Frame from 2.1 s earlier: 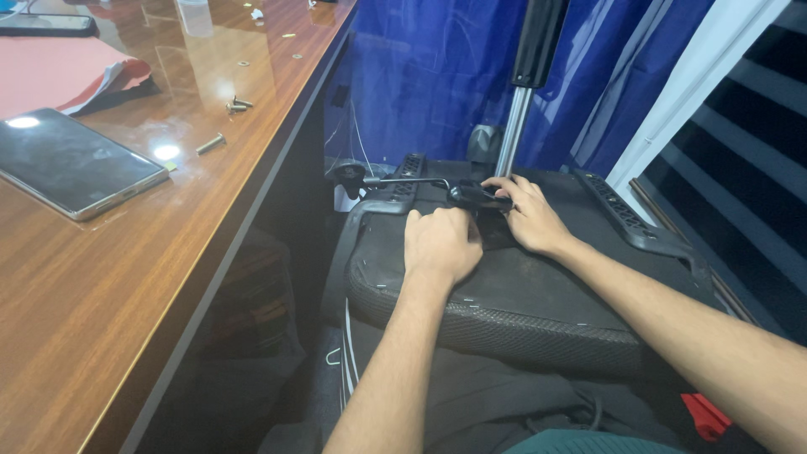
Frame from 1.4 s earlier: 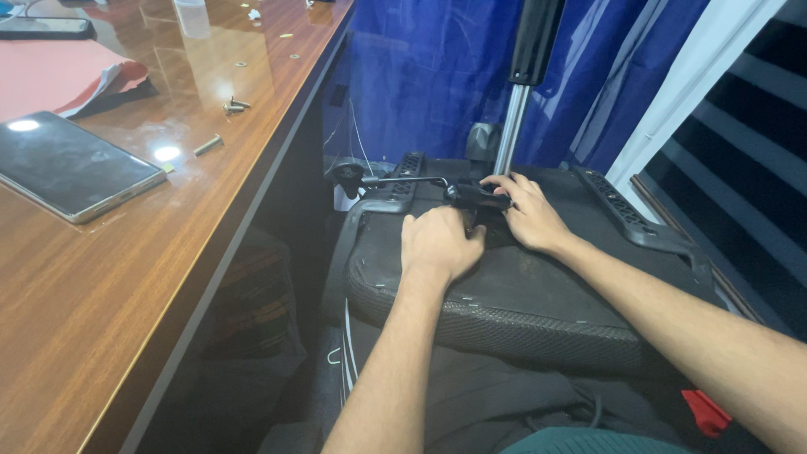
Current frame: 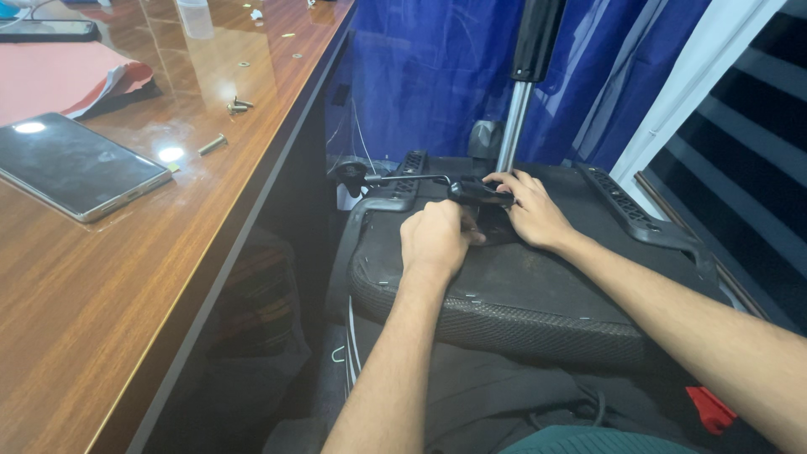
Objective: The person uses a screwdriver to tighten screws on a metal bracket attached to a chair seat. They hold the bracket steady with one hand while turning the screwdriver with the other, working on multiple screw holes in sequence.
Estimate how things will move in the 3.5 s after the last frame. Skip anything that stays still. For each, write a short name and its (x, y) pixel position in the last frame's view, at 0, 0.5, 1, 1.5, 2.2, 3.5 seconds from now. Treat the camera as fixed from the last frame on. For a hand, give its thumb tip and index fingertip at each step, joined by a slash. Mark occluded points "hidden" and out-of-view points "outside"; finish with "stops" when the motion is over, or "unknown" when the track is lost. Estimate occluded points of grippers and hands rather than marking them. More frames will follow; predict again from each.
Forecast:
left hand: (480, 238)/(471, 228) (473, 237)/(477, 223) (480, 240)/(472, 227) (470, 238)/(480, 233) (473, 213)/(457, 207) (436, 217)/(430, 194)

